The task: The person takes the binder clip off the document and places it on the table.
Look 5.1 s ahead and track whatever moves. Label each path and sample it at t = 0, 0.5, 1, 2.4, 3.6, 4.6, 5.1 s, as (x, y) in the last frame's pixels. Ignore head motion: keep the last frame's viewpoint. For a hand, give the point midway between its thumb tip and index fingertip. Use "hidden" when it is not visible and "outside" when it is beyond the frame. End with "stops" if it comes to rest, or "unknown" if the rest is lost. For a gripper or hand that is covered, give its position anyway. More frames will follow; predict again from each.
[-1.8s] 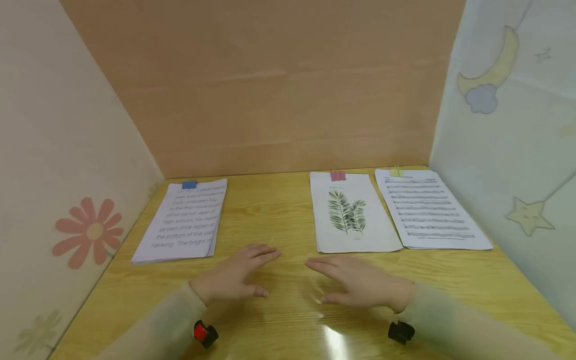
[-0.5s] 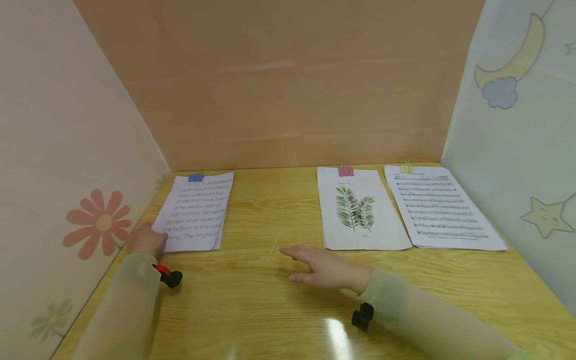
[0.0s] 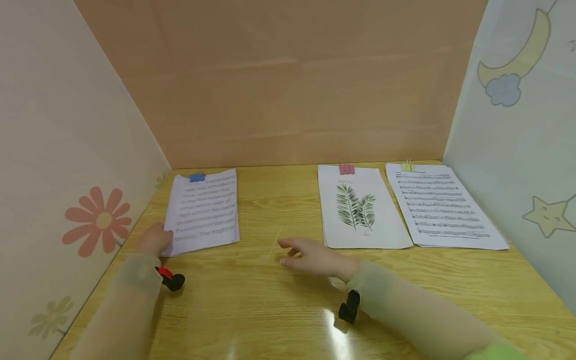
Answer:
printed text document: (203, 211) (232, 217) (259, 231) (275, 248) (278, 256) (299, 256) (321, 257)
blue binder clip: (197, 177) (213, 184) (246, 193) (260, 200) (260, 205) (285, 192) (304, 190)
left hand: (166, 235) (204, 248) (226, 262) (234, 258) (246, 213) (267, 195) (287, 191)
right hand: (283, 254) (294, 240) (308, 243) (319, 263) (324, 272) (308, 190) (304, 179)

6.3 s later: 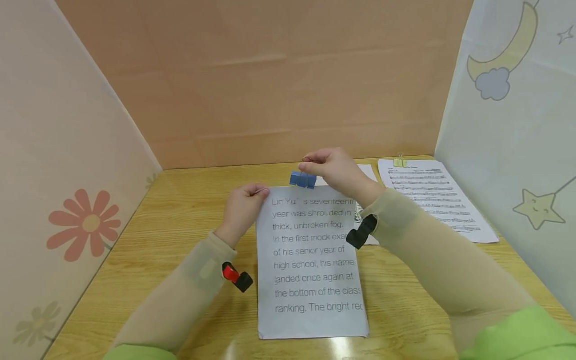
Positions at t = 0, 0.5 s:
printed text document: (311, 260) (289, 257)
blue binder clip: (303, 180) (314, 190)
left hand: (272, 193) (249, 194)
right hand: (304, 166) (315, 179)

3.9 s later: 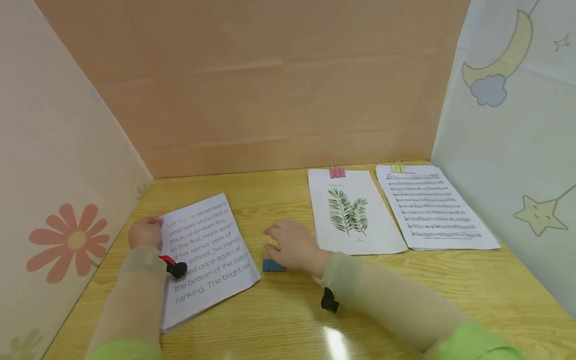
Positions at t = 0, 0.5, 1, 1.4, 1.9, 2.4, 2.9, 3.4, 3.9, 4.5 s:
printed text document: (203, 258) (204, 259) (200, 259) (199, 258) (197, 255) (190, 240) (182, 227) (176, 225) stops
left hand: (158, 221) (158, 221) (152, 219) (212, 271) (210, 302) (190, 285) (173, 270) (165, 268) stops
right hand: (265, 249) (253, 291) (255, 300) (254, 302) (252, 299) (267, 305) (303, 308) (352, 244) (389, 215) (378, 225)

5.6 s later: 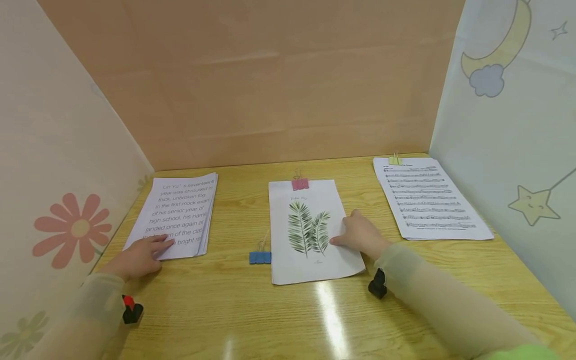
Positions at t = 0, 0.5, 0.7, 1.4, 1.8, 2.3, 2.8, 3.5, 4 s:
blue binder clip: (260, 257) (253, 261) (250, 262) (249, 251) stops
leaf illustration document: (311, 230) (306, 236) (303, 239) (302, 241) (303, 241) (303, 241) (304, 234) (305, 238) (308, 241)
left hand: (167, 257) (170, 251) (182, 239) (269, 192) (272, 191) (272, 190) (271, 181) stops
right hand: (344, 237) (339, 248) (338, 251) (337, 249) (338, 249) (338, 249) (334, 220) (308, 164) (297, 158)

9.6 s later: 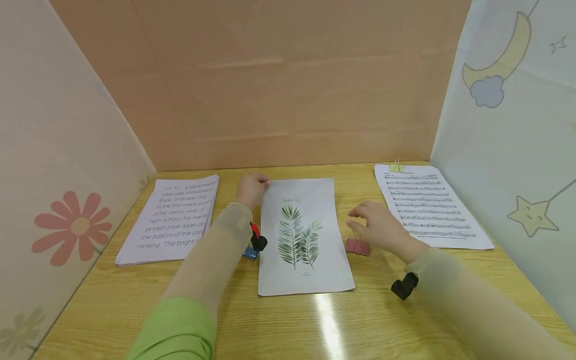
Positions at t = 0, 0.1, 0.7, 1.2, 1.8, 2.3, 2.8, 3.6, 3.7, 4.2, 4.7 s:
leaf illustration document: (301, 235) (301, 235) (300, 239) (297, 236) (295, 227) (290, 219) (284, 212) (276, 209) stops
sheet music with yellow clip: (428, 206) (428, 206) (428, 206) (428, 206) (428, 206) (428, 206) (428, 206) (428, 206) (423, 205) (424, 204) (410, 208)
left hand: (272, 183) (273, 183) (273, 187) (264, 183) (292, 251) (287, 264) (280, 253) (270, 250) (270, 251) (266, 251) (265, 251)
right hand: (352, 228) (342, 249) (335, 287) (329, 282) (325, 273) (317, 261) (310, 249) (443, 199) (455, 204) (470, 233) (462, 229)

